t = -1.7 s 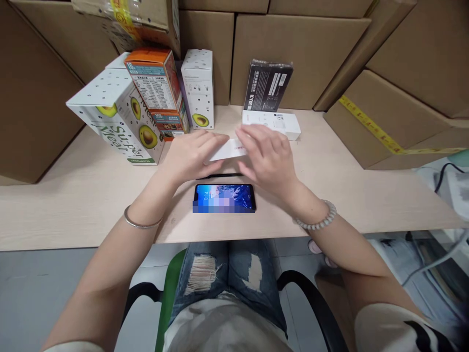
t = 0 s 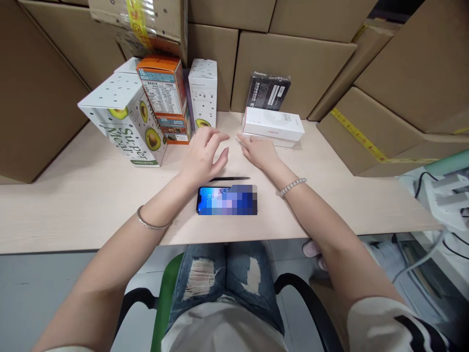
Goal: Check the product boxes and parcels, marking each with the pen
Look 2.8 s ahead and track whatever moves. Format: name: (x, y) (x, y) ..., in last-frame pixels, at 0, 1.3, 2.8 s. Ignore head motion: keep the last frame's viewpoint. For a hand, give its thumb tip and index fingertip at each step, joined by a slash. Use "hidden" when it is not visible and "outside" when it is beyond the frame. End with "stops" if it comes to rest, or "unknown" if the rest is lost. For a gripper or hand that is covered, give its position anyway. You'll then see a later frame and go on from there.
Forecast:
white Super Meal avocado box: (203, 93) (203, 93) (250, 131)
left hand: (226, 150)/(228, 138) (227, 152)/(229, 146) (226, 143)/(222, 130)
right hand: (244, 147)/(239, 135) (272, 140)/(270, 123) (269, 131)/(281, 101)

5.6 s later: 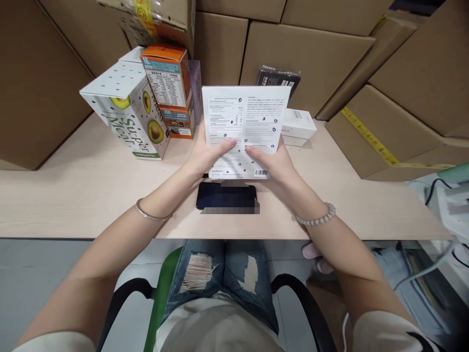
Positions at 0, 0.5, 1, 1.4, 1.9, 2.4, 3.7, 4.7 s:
white Super Meal avocado box: (243, 131) (240, 130) (244, 129) (245, 120) (220, 118) (223, 132) (229, 142) (226, 135)
black pen: (206, 177) (206, 177) (206, 177) (206, 177) (220, 175) (311, 186) (285, 172) (246, 169)
left hand: (236, 141)/(221, 115) (236, 136)/(227, 120) (229, 133)/(227, 124) (226, 135)/(216, 113) (224, 132)/(194, 108) (226, 147)/(224, 119) (237, 155)/(246, 140) (224, 152)/(233, 129)
right hand: (243, 147)/(250, 124) (246, 148)/(246, 126) (258, 143)/(251, 123) (277, 121)/(249, 122) (245, 175)/(240, 175) (264, 163)/(274, 167) (252, 152)/(255, 157) (272, 172)/(265, 175)

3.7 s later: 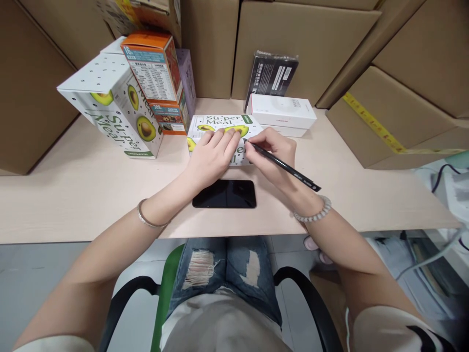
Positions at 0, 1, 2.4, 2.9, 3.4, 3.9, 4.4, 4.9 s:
white Super Meal avocado box: (224, 137) (220, 129) (221, 127) (219, 125) (218, 126) (222, 125) (221, 127) (233, 125)
black pen: (282, 165) (243, 164) hidden (249, 177) stops
black smartphone: (224, 194) (224, 194) (245, 178) (265, 119) (258, 122) (246, 167) (223, 201) (225, 201)
left hand: (232, 150)/(242, 134) (219, 148)/(228, 123) (222, 149)/(232, 127) (228, 145)/(224, 121) (227, 145)/(225, 122) (228, 142)/(225, 115) (225, 148)/(225, 121) (238, 156)/(232, 127)
right hand: (247, 145)/(250, 151) (271, 166)/(263, 169) (261, 195)/(245, 168) (262, 156)/(270, 105) (256, 158)/(267, 105) (259, 188)/(242, 153) (239, 214)/(222, 188) (263, 150)/(299, 166)

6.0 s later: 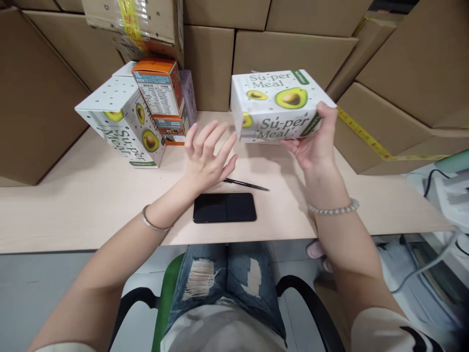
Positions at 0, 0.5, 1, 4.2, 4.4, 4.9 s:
small dotted cardboard parcel with yellow tape: (136, 26) (136, 26) (136, 26) outside outside outside
left hand: (233, 158)/(236, 136) (229, 157)/(234, 146) (230, 157)/(233, 149) (123, 47)/(93, 7) (122, 26)/(91, 11) (108, 32)/(120, 42)
right hand: (315, 102)/(292, 106) (317, 108)/(299, 112) (317, 104)/(301, 112) outside outside/(152, 5) (209, 58)/(220, 14)

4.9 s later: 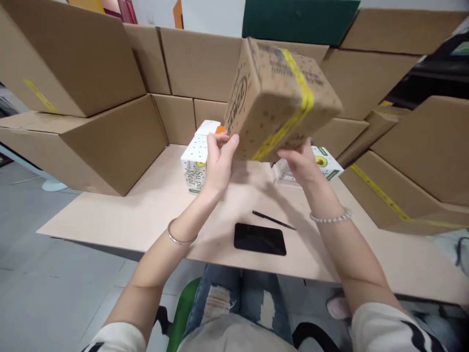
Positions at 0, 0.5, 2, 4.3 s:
black pen: (273, 220) (273, 220) hidden (317, 232)
small dotted cardboard parcel with yellow tape: (277, 101) (284, 182) (285, 199) (273, 199)
left hand: (231, 134)/(229, 133) (259, 178)/(253, 163) (266, 220)/(262, 175) (245, 201)/(246, 171)
right hand: (279, 147)/(283, 121) (301, 199)/(297, 166) (313, 191)/(303, 187) (293, 211)/(295, 209)

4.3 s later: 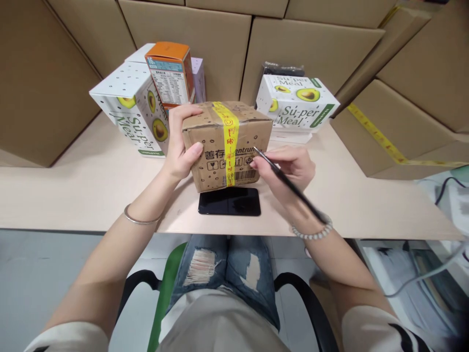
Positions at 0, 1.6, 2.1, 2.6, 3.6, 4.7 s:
black pen: (289, 185) (264, 176) (267, 173) stops
black smartphone: (229, 201) (229, 201) (229, 202) (250, 205) (296, 167) (241, 202)
right hand: (259, 159)/(264, 158) (290, 171)/(284, 171) (239, 217)/(238, 190) (259, 221)/(254, 188) (269, 203)/(325, 153) (263, 163)/(259, 154)

